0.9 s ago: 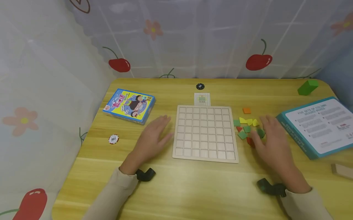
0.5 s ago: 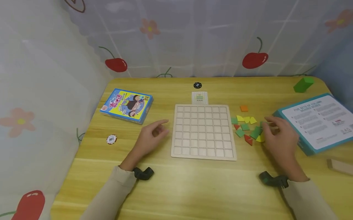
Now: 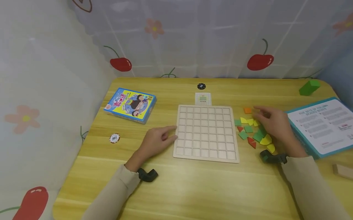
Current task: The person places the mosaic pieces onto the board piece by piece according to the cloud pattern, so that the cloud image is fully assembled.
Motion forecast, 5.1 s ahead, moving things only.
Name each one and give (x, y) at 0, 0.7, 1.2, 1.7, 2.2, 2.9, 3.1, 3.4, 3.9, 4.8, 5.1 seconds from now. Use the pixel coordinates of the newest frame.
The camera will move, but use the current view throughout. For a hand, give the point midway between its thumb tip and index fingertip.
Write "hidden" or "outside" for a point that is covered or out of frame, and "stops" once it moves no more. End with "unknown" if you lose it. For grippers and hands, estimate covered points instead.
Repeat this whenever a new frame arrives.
orange square tile: (248, 111) (248, 111) (247, 111) (248, 109) (234, 112) (215, 115) (210, 116) (205, 116) stops
right hand: (255, 110) (250, 110) (250, 110) (250, 109) (236, 112) (218, 116) (212, 115) (208, 115) (207, 116) (214, 115) (225, 120)

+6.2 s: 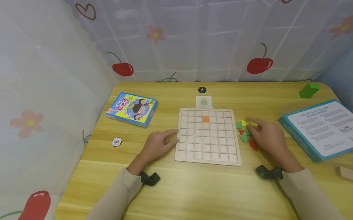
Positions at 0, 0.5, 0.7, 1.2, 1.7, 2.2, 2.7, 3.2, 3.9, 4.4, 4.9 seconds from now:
yellow quarter-circle tile: (245, 123) (244, 122) (244, 122) (241, 120) (225, 120) (216, 121) (212, 119) stops
right hand: (248, 122) (244, 122) (245, 122) (242, 120) (226, 120) (216, 121) (212, 119) (213, 119) (224, 118) (241, 131) (267, 131)

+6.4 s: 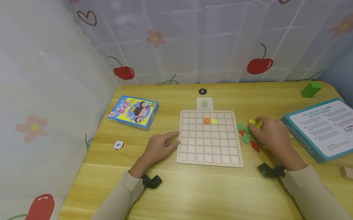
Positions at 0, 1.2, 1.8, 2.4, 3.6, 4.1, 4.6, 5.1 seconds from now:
yellow quarter-circle tile: (252, 122) (223, 127) stops
right hand: (254, 123) (225, 128) (223, 128) (223, 128) (239, 126) (263, 129) (274, 138) (271, 140)

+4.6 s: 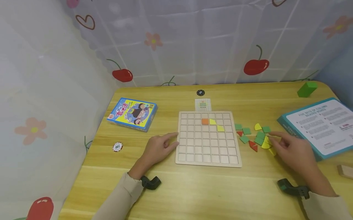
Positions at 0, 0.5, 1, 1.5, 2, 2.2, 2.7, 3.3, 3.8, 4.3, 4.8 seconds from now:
yellow quarter-circle tile: (267, 140) (266, 140) (271, 138) (272, 139) (275, 140) (276, 141) (277, 141) (252, 139) (227, 136) (222, 135) (221, 135)
right hand: (272, 137) (269, 139) (273, 139) (273, 139) (273, 140) (274, 141) (277, 142) (253, 142) (229, 138) (225, 140) (225, 135)

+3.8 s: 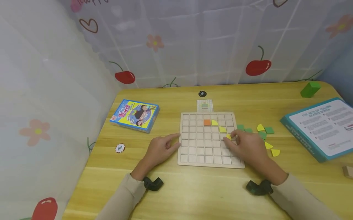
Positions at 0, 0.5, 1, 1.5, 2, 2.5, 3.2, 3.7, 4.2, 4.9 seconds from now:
right hand: (231, 139) (227, 141) (227, 136) (226, 137) (226, 136) (224, 137) (264, 140) (284, 154) (278, 155) (273, 151)

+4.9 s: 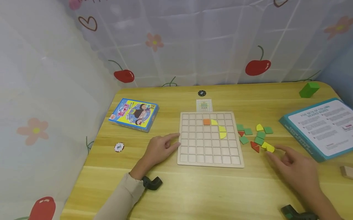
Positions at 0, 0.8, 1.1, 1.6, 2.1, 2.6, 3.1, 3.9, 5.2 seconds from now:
yellow quarter-circle tile: (270, 149) (214, 129) (202, 118) (198, 121) stops
right hand: (271, 151) (215, 129) (203, 119) (202, 121) (198, 122) (199, 123) (203, 120) (241, 123) (262, 126)

